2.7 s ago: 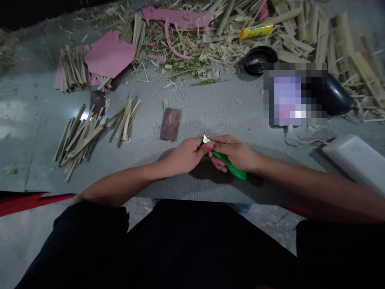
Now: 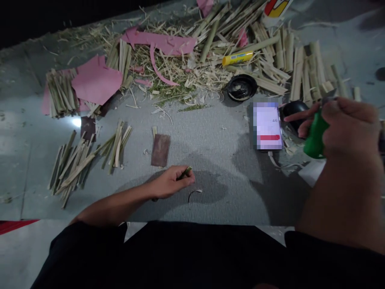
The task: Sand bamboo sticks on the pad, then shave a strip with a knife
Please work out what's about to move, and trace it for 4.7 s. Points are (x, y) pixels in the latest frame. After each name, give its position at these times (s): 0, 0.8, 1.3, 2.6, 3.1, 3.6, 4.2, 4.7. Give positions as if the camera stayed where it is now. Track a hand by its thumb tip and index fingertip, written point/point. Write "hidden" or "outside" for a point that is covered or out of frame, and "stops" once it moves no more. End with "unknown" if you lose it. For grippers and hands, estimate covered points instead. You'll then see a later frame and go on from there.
green utility knife: (318, 128) (201, 179) (206, 186) (205, 188) (202, 189) (203, 189) stops
bamboo strip: (176, 181) (169, 181) (182, 170) (171, 182) stops
left hand: (196, 180)/(190, 182) (191, 174)/(185, 171) (205, 183)/(189, 176) (205, 178)/(189, 182) (204, 174)/(190, 183) (201, 172)/(191, 181) (201, 169)/(188, 180) (199, 172)/(189, 178)
right hand: (309, 105)/(309, 117) (184, 159)/(190, 170) (189, 177)/(195, 182) (187, 179)/(196, 184) (185, 177)/(195, 182) (184, 177)/(194, 183) (186, 173)/(195, 180) (185, 172)/(191, 183)

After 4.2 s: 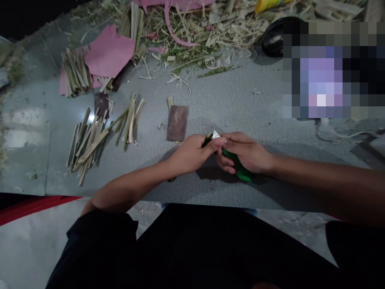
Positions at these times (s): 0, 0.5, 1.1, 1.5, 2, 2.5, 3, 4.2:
green utility knife: (234, 160) (236, 158) (223, 133) (222, 137) (227, 140) (236, 154) (237, 159) (238, 158)
left hand: (233, 134)/(211, 156) (228, 142)/(211, 153) (220, 125)/(198, 139) (231, 136)/(203, 142) (235, 143)/(202, 146) (238, 147)/(209, 152) (237, 147)/(214, 160) (233, 142)/(211, 158)
right hand: (212, 140)/(221, 153) (210, 140)/(216, 157) (221, 135)/(218, 123) (218, 139)/(209, 126) (207, 145)/(219, 146) (216, 141)/(221, 153) (214, 149)/(223, 156) (213, 146)/(223, 155)

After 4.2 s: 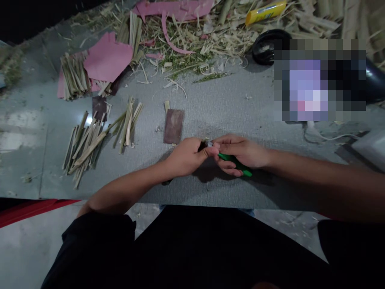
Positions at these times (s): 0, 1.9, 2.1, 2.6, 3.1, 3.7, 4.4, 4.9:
green utility knife: (230, 159) hidden (227, 149) (227, 160) (226, 162) (225, 162) (227, 162) (227, 156)
left hand: (225, 144)/(206, 159) (206, 140)/(199, 138) (206, 140)/(201, 137) (215, 157)/(204, 146) (228, 152)/(205, 147) (229, 151)/(204, 150) (231, 161)/(204, 154) (229, 158)/(214, 157)

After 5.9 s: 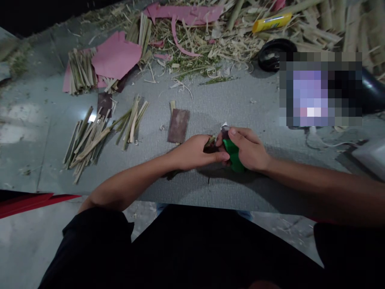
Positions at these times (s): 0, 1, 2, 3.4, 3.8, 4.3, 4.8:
green utility knife: (232, 151) (233, 163) (235, 161) (235, 161) (238, 162) (238, 163) (236, 160)
left hand: (234, 159)/(223, 162) (240, 158)/(212, 163) (240, 156)/(207, 154) (235, 145)/(208, 154) (236, 151)/(207, 155) (237, 153)/(209, 155) (232, 145)/(210, 155)
right hand: (224, 128)/(220, 147) (211, 150)/(221, 162) (212, 150)/(223, 159) (213, 146)/(219, 158) (213, 150)/(220, 162) (212, 153)/(220, 164) (213, 145)/(218, 158)

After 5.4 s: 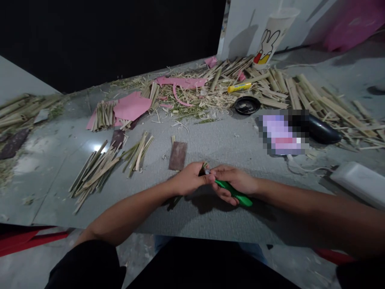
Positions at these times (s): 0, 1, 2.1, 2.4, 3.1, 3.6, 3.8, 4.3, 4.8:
left hand: (225, 177)/(205, 177) (227, 178)/(204, 178) (227, 176)/(204, 180) (224, 174)/(204, 180) (223, 172)/(206, 182) (221, 171)/(206, 182) (221, 168)/(208, 184) (226, 174)/(205, 181) (223, 172)/(203, 181)

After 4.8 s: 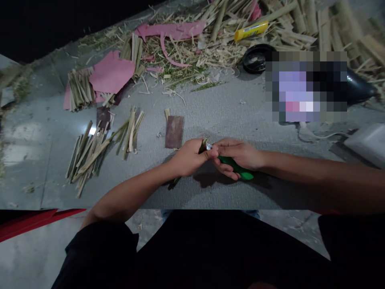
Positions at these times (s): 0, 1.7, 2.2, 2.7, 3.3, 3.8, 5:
green utility knife: (230, 162) (327, 80) (285, 108) (225, 148) (227, 158) (228, 155) (225, 154)
bamboo strip: (187, 165) (189, 164) (189, 164) (187, 158) (187, 157) (187, 156) (186, 160)
left hand: (227, 147)/(204, 157) (221, 154)/(199, 152) (225, 155)/(200, 153) (221, 152)/(208, 145) (230, 151)/(202, 149) (229, 146)/(201, 148) (221, 138)/(208, 159)
right hand: (206, 151)/(217, 162) (306, 61)/(295, 80) unknown

